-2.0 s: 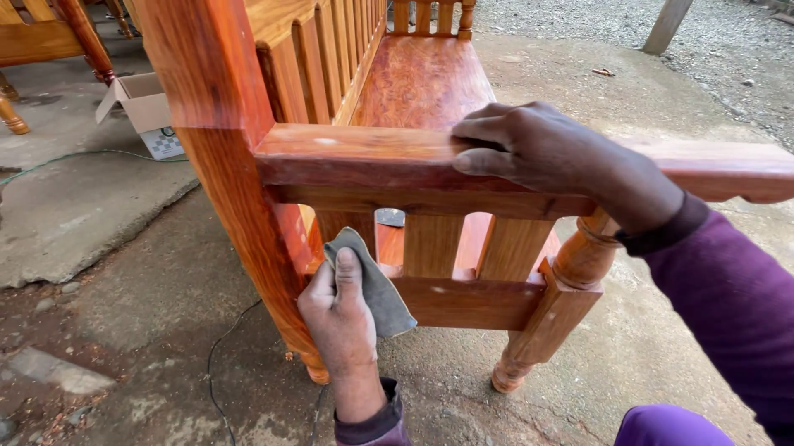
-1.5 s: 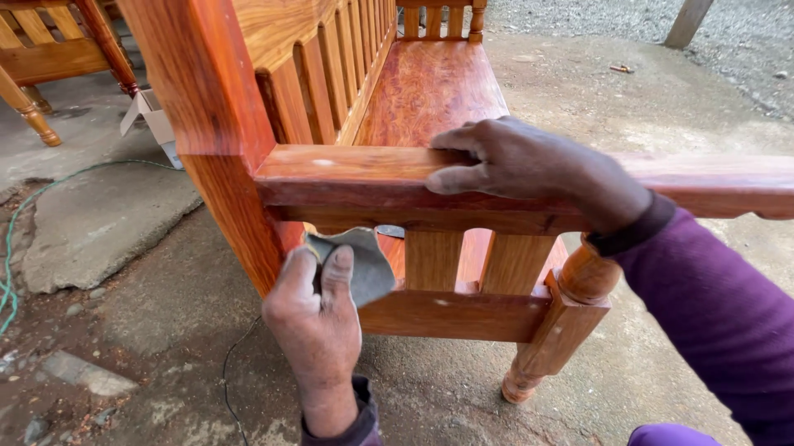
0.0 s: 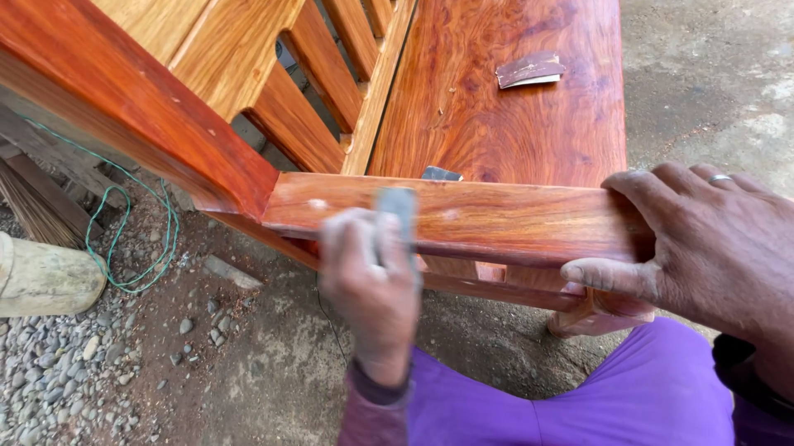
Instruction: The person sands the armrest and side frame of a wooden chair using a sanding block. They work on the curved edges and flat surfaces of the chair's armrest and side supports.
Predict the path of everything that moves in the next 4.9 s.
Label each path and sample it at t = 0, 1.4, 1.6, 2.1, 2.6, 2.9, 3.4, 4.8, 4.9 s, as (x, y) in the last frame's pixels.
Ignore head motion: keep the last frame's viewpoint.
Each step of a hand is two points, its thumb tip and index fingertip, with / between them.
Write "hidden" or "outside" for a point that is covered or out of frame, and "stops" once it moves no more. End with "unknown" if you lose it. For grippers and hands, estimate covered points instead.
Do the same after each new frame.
folded gray sandpaper: (395, 221) (383, 235) (414, 240) (394, 226) (466, 245) (430, 237) (445, 237) (454, 205) (450, 199)
left hand: (396, 220)/(387, 236) (389, 223)/(384, 232) (388, 220)/(378, 233) (402, 217)/(387, 232) (442, 230)/(423, 243) (408, 225)/(394, 236) (410, 222)/(395, 230) (422, 184)/(397, 192) (429, 178)/(404, 185)

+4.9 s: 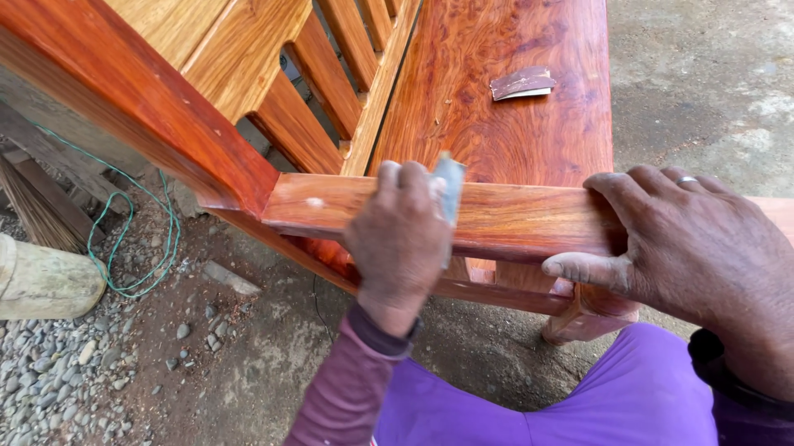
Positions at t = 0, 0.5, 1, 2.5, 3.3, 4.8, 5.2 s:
folded gray sandpaper: (447, 198) (364, 172) (359, 191) (370, 169) (368, 166) (316, 153) (325, 145)
left hand: (427, 178)/(403, 184) (377, 162)/(352, 173) (370, 173)/(347, 193) (386, 162)/(363, 174) (390, 156)/(365, 173) (331, 131)/(310, 145) (322, 124)/(301, 149)
right hand: (556, 277)/(602, 186) (545, 271)/(599, 187) (545, 273)/(598, 191) (555, 268)/(609, 190) (554, 267)/(608, 190) (540, 247)/(599, 190) (393, 225)/(441, 184)

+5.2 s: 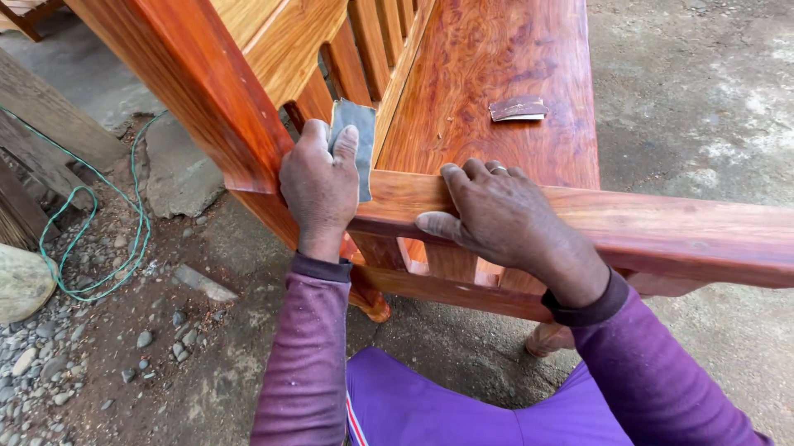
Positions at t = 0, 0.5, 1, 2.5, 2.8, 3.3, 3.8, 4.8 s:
folded gray sandpaper: (354, 146) (343, 143) (339, 141) (757, 217) (436, 204) (624, 214) (768, 217) (654, 204)
left hand: (354, 127)/(330, 148) (341, 124)/(322, 153) (339, 125)/(321, 154) (716, 208)/(700, 231) (449, 187)/(431, 209) (621, 200)/(587, 218) (749, 218)/(723, 227) (660, 195)/(641, 206)
right hand: (419, 221)/(460, 188) (419, 225)/(448, 182) (402, 215)/(436, 184) (738, 199)/(732, 214) (736, 198)/(734, 214) (744, 201)/(729, 212) (743, 206)/(709, 205) (787, 218)/(752, 212)

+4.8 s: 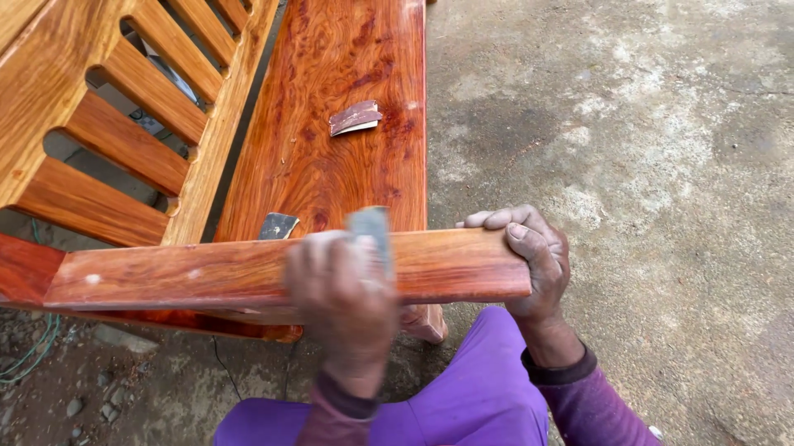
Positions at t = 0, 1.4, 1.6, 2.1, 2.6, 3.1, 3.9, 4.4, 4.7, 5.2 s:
folded gray sandpaper: (371, 244) (477, 234) (297, 237) (192, 246) (198, 242) (197, 233) (196, 214) (209, 222) (212, 231) (217, 248)
left hand: (373, 234)/(360, 247) (454, 230)/(440, 242) (288, 224)/(273, 236) (190, 234)/(174, 256) (196, 228)/(179, 249) (194, 221)/(174, 231) (197, 217)/(185, 206) (210, 213)/(210, 229) (329, 217)/(324, 248) (227, 226)/(222, 237)
right hand: (519, 229)/(494, 225) (521, 214)/(498, 219) (515, 216)/(503, 210) (431, 302)/(435, 218) (349, 304)/(370, 226) (394, 261)/(438, 229) (406, 255)/(449, 245) (430, 226)/(454, 240) (444, 215)/(460, 222) (451, 206)/(466, 217)

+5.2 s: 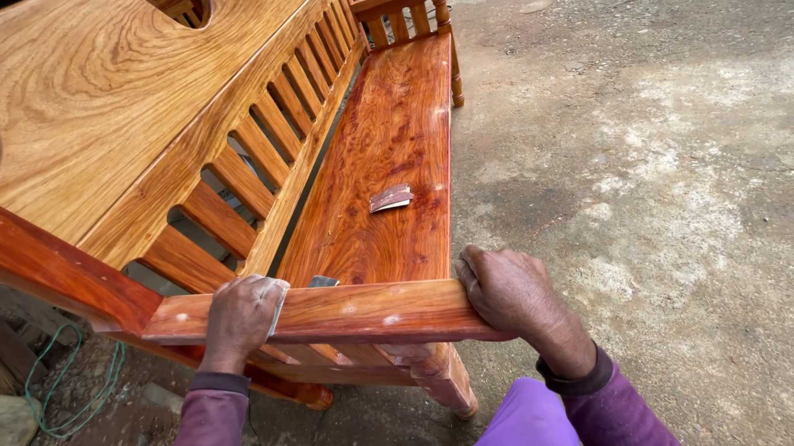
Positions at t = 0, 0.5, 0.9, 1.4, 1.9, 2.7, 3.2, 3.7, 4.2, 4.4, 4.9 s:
folded gray sandpaper: (275, 305) (294, 301) (310, 298) (285, 302) (262, 305) (242, 317) (185, 342) (156, 361) (222, 415) (232, 370) (246, 366)
left hand: (285, 287)/(280, 297) (457, 280)/(448, 288) (314, 278)/(314, 290) (504, 277)/(492, 282) (260, 289)/(262, 285) (236, 305)/(243, 297) (199, 351)/(183, 334) (175, 357)/(156, 354) (209, 414)/(208, 400) (214, 377)/(220, 365) (232, 367)/(246, 364)
right hand: (459, 266)/(473, 276) (480, 272)/(478, 250) (479, 305)/(499, 260) (516, 291)/(545, 249) (519, 299)/(526, 256) (337, 313)/(368, 294) (286, 297)/(328, 300) (248, 314)/(294, 315) (246, 317)/(289, 313) stops

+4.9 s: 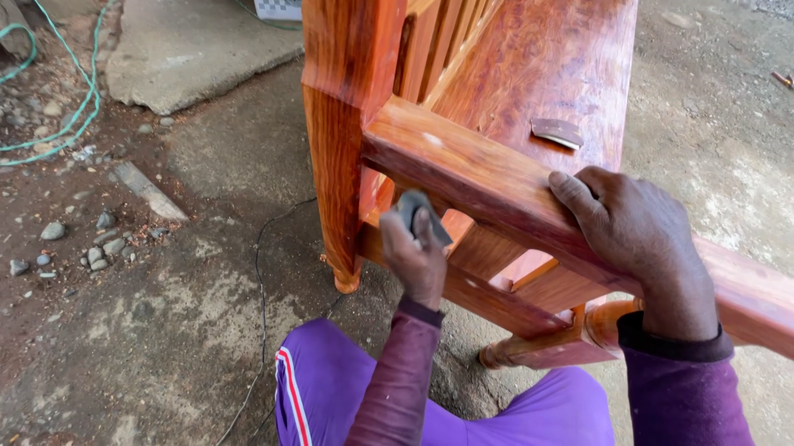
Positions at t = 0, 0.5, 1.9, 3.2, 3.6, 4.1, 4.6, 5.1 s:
folded gray sandpaper: (422, 217) (404, 206) (410, 196) (405, 193) (465, 223) (452, 211) (485, 226) (438, 215)
left hand: (419, 211)/(407, 213) (400, 198)/(391, 206) (374, 167)/(382, 164) (364, 161)/(383, 169) (428, 183)/(444, 196) (425, 183)/(438, 201) (463, 202)/(472, 218) (418, 190)/(428, 210)
right hand: (556, 182)/(571, 201) (556, 181)/(571, 198) (558, 178)/(574, 195) (558, 173)/(579, 197) (558, 174)/(580, 196) (564, 177)/(587, 204) stops

